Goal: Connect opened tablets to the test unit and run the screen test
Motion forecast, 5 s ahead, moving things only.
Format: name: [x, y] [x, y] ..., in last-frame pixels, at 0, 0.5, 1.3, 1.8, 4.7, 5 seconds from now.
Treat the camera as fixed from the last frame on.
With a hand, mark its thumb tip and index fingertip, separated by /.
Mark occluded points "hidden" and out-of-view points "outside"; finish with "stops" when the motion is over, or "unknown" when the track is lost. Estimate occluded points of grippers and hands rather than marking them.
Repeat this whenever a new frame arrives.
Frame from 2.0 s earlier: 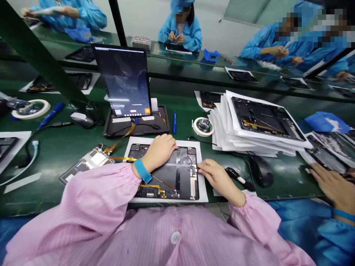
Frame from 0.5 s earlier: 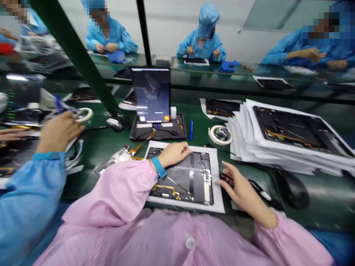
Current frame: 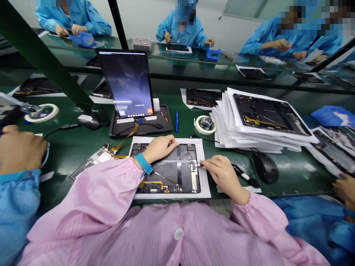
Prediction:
opened black tablet on white sheet: [203, 98] [203, 98] [203, 98] [187, 93] [267, 113] [267, 113]
left hand: [178, 144]/[174, 145] [179, 144]/[174, 146] [179, 144]/[174, 146] [180, 143]/[175, 145] [144, 112]/[136, 98] [144, 107]/[139, 94]
right hand: [206, 167]/[200, 164] [205, 167]/[199, 164] [202, 167]/[198, 164] [186, 105]/[188, 103] unknown

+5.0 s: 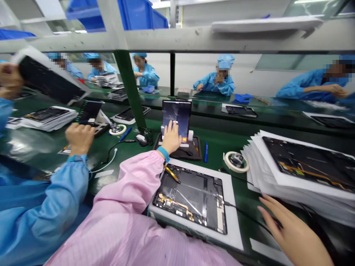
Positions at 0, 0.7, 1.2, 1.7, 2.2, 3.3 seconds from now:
black test cable: [229, 204] [226, 202] [230, 203] [226, 172] [232, 183] hidden
left hand: [180, 137]/[178, 127] [195, 152]/[196, 150] [212, 176]/[206, 178] [209, 174]/[203, 175] stops
right hand: [257, 211]/[252, 199] [227, 205]/[223, 199] [230, 207]/[227, 200] [227, 175]/[223, 173] [225, 196]/[226, 198] [223, 197]/[224, 190]

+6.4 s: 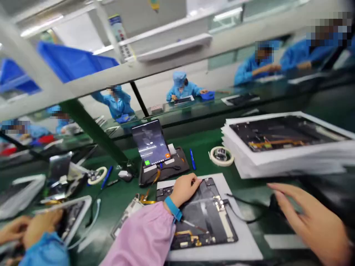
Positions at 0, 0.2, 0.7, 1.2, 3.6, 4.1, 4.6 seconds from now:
opened black tablet on white sheet: [199, 213] [198, 214] [195, 214] [190, 213] stops
black adapter cable with white band: [276, 207] [276, 207] [288, 211] [246, 201] [288, 213] stops
black computer mouse: [326, 197] [326, 197] [326, 197] [326, 197] hidden [332, 182] [329, 185]

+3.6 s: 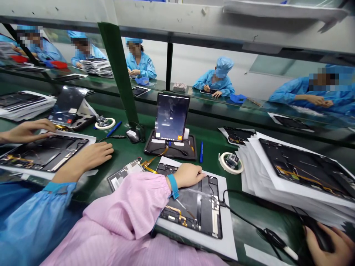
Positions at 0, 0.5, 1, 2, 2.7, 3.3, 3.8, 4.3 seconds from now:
opened black tablet on white sheet: [190, 201] [188, 199] [189, 199] [181, 195] stops
blue pen: [201, 151] [201, 151] [201, 151] [201, 151] [242, 200] [242, 206] [239, 202] [217, 177]
orange flex ribbon cable: [151, 170] [151, 170] [151, 170] [151, 170] [151, 170] [170, 184] [167, 184] [167, 183]
black computer mouse: hidden [325, 235] [325, 237] [324, 244] stops
left hand: [206, 175]/[199, 175] [205, 175]/[198, 175] [205, 175]/[198, 176] [201, 158]/[198, 158] [160, 139]/[156, 136] [175, 186]/[168, 183] [168, 184]/[166, 187] [169, 182]/[166, 184]

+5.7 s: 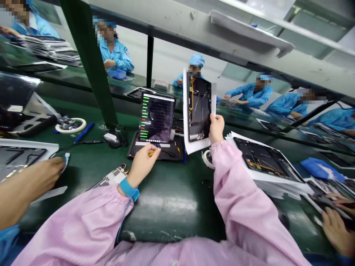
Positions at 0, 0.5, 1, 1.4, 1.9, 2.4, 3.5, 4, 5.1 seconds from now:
opened black tablet on white sheet: [199, 107] [208, 125] [191, 130] stops
opened black tablet on white sheet: [179, 126] [179, 126] [181, 121] [215, 102] [178, 199] [171, 198] [172, 198] [172, 198] [178, 199]
orange flex ribbon cable: [152, 152] [151, 152] [152, 151] [153, 151] [150, 154] [155, 179] [160, 186] [153, 183] [157, 183]
left hand: [160, 150]/[158, 153] [163, 157]/[162, 160] [163, 158]/[162, 160] [162, 156]/[161, 158] [152, 148]/[152, 149] [161, 180]/[162, 181] [160, 186]/[160, 188] [167, 166]/[166, 160] [189, 174]/[185, 173]
right hand: [212, 114]/[210, 118] [211, 111]/[212, 110] [191, 117]/[194, 116] [244, 98]/[256, 80] [214, 198]/[215, 187] [184, 189]/[181, 183] [164, 186]/[166, 186] [166, 183]/[167, 185] [215, 194]/[213, 189]

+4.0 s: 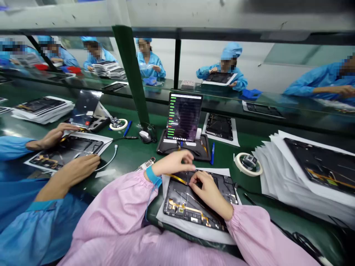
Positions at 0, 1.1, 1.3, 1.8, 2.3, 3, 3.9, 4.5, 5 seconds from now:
opened black tablet on white sheet: [199, 199] [204, 203] [205, 206] [203, 208] [204, 210] [204, 210] [205, 206] stops
black test cable: hidden [241, 189] [249, 203] [253, 216] [248, 219] [253, 222] [249, 214] stops
left hand: [193, 165]/[192, 160] [217, 178]/[213, 176] [222, 178]/[215, 179] [221, 180]/[215, 182] [223, 183]/[216, 185] [222, 182]/[216, 184] [165, 135]/[168, 131] [171, 136]/[168, 135] [172, 136]/[168, 135]
right hand: [191, 182]/[192, 184] [253, 207]/[250, 201] [255, 206]/[253, 210] [251, 218]/[248, 216] [250, 226]/[241, 222] [259, 228]/[246, 215] [249, 220]/[243, 211] stops

